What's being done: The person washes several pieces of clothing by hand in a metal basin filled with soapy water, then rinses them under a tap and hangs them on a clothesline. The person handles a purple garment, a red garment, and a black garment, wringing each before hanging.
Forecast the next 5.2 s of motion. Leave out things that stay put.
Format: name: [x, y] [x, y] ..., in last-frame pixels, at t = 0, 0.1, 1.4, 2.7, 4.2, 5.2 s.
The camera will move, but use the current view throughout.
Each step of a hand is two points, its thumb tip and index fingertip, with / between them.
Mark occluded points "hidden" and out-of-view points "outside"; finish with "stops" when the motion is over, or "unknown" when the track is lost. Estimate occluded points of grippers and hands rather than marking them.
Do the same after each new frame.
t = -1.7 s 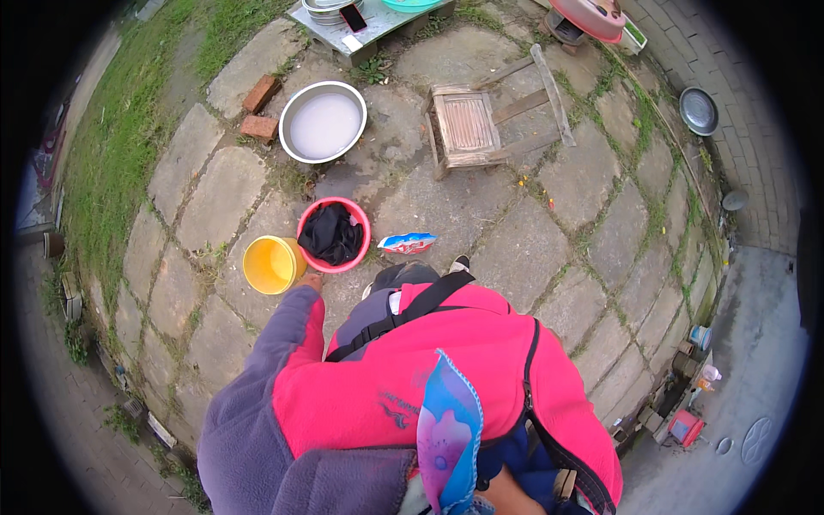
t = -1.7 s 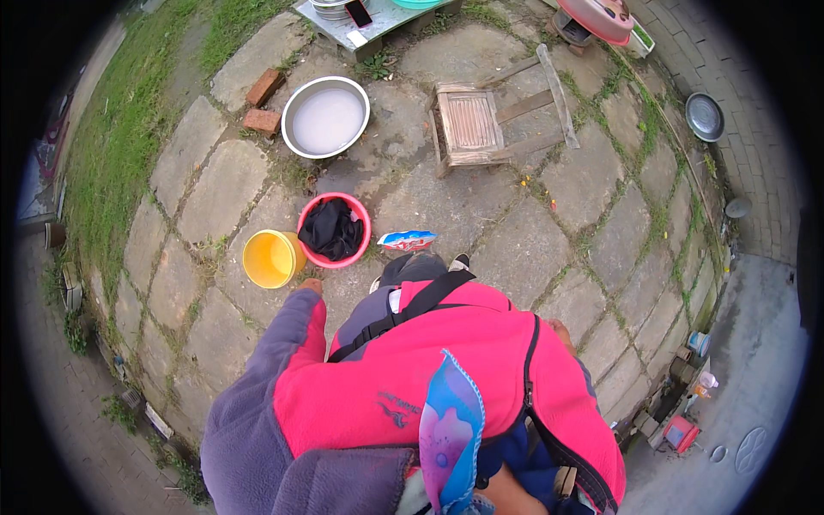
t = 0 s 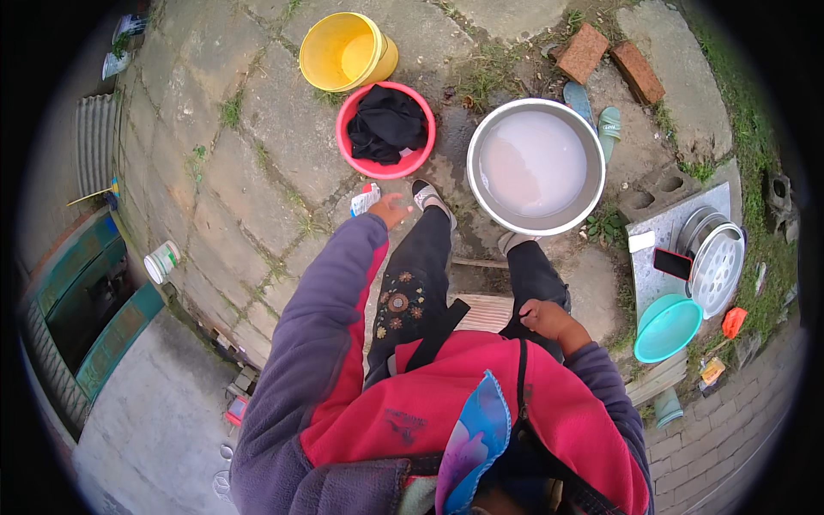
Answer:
black garment: [386, 125] [386, 125] [370, 117] [543, 160] [533, 158] [528, 170]
left hand: [413, 233]/[405, 226] [406, 192]/[387, 183] [340, 126]/[333, 118] [525, 170]/[518, 158] [521, 133]/[522, 127] [508, 148]/[499, 114]
right hand: [518, 336]/[518, 331] [524, 309]/[525, 303] [504, 226]/[498, 217] [577, 157]/[587, 146] [566, 153]/[575, 144] [522, 201]/[507, 187]

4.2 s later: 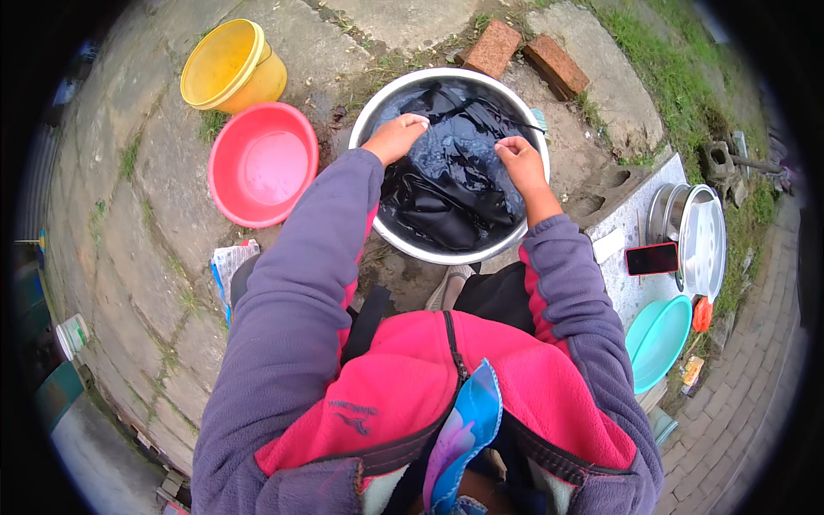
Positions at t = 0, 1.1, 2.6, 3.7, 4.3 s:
black garment: [447, 167] [439, 170] [455, 155] [440, 195] [446, 172]
left hand: [425, 127]/[427, 124] [408, 138]/[392, 97] [434, 116]/[430, 115] [435, 180]/[436, 148] [423, 152]/[422, 136]
right hand: [490, 146]/[499, 137] [437, 209]/[411, 190] [489, 142]/[489, 118] [441, 185]/[456, 152] [470, 175]/[483, 152]

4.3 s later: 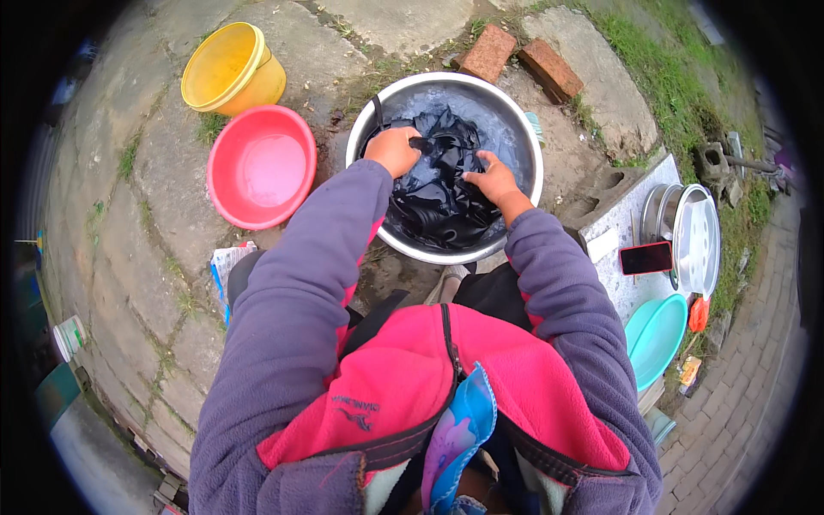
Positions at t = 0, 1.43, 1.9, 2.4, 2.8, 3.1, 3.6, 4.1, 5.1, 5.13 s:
black garment: [442, 174] [422, 215] [428, 206] [493, 151] [507, 139] [495, 137] [452, 173] [444, 173] stops
left hand: [419, 154]/[418, 138] [427, 195]/[437, 185] [417, 181]/[429, 143] [401, 156]/[386, 133] [430, 160]/[426, 161] [372, 120]/[374, 101] [406, 145]/[404, 131] [434, 171]/[435, 143] [423, 145]/[425, 132] [426, 152]/[426, 134]
right hand: [465, 177]/[478, 154] [457, 189]/[437, 151] [437, 182]/[437, 159] [654, 93]/[646, 55] [692, 72]/[686, 44] [672, 82]/[668, 71] [497, 139]/[501, 127] [457, 171]/[453, 136] [472, 138]/[480, 117] [466, 143]/[473, 119]

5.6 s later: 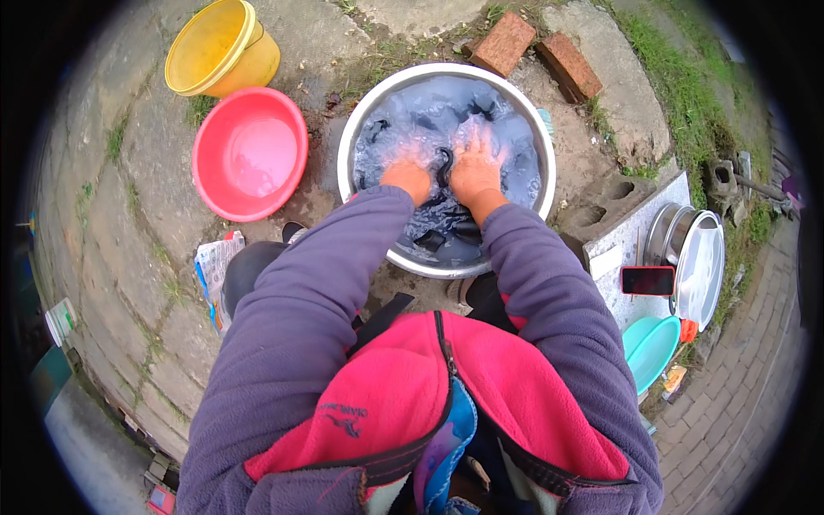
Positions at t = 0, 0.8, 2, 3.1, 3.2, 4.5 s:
black garment: [440, 187] [441, 205] [697, 135] [426, 140] [426, 138] [428, 131]
left hand: [427, 169]/[433, 141] [470, 137]/[480, 106] [475, 156]/[478, 113] [396, 93]/[402, 78] [396, 92]/[402, 78] [346, 120]/[403, 107]
right hand: [460, 164]/[456, 132] [445, 135]/[469, 98] unknown

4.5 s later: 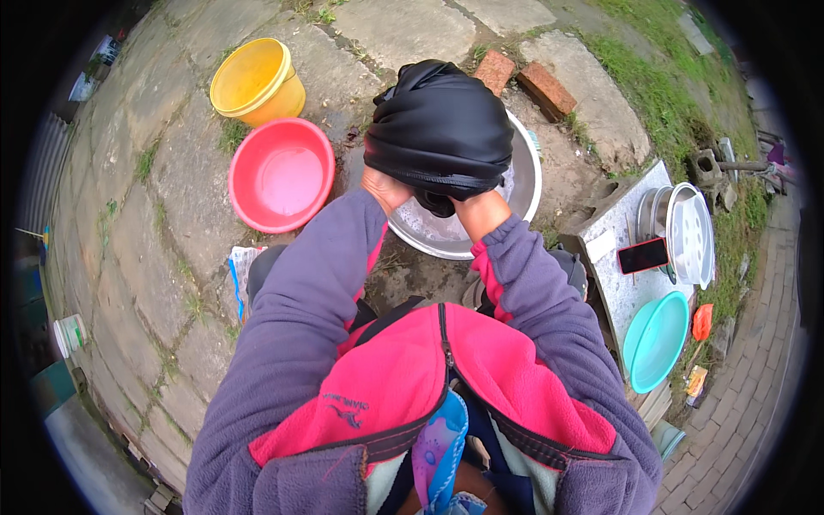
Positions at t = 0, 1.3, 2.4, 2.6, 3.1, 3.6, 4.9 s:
black garment: [438, 131] [435, 151] [397, 184] [384, 171] [305, 145] [61, 186] outside
large metal wash basin: [458, 178] [458, 178] [449, 170] [439, 162] [401, 101] [136, 75] [133, 500]
left hand: [382, 121]/[419, 115] [390, 125]/[429, 129] [371, 181]/[377, 178] [366, 178]/[368, 171] [280, 157]/[292, 148] [54, 216]/[70, 192] outside
right hand: [461, 119]/[446, 107] [489, 125]/[456, 121] [542, 164]/[539, 176] [543, 161]/[537, 170] [547, 70]/[545, 86] outside [80, 418]/[83, 418]

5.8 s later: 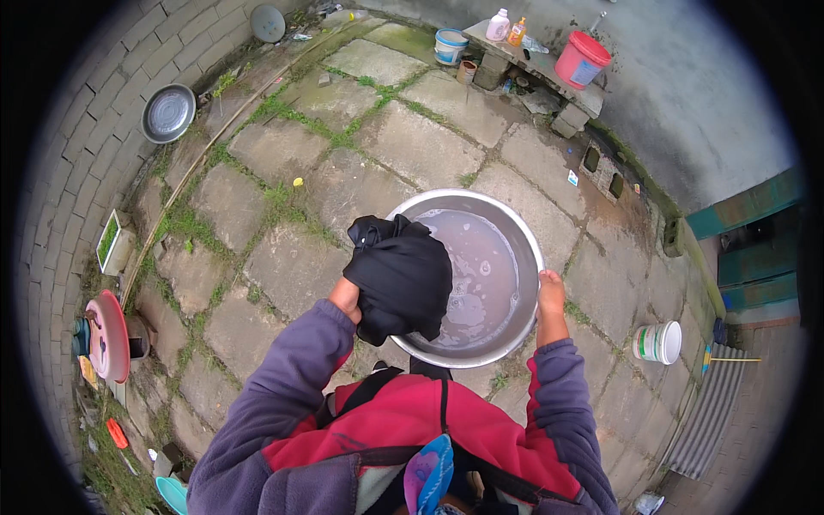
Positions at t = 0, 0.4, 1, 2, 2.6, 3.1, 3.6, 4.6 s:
black garment: [398, 277] [422, 154] [436, 36] hidden hidden hidden hidden outside
large metal wash basin: [458, 278] [472, 158] [467, 51] [453, 32] [455, 29] [458, 24] [467, 15] outside
left hand: [369, 255]/[389, 260] [397, 136]/[412, 145] [420, 26]/[430, 36] unknown
right hand: [542, 272]/[536, 272] [538, 154]/[533, 157] [512, 63]/[509, 64] [488, 31]/[488, 35] [486, 27]/[488, 32] [488, 21]/[490, 27] [491, 8]/[495, 13] outside

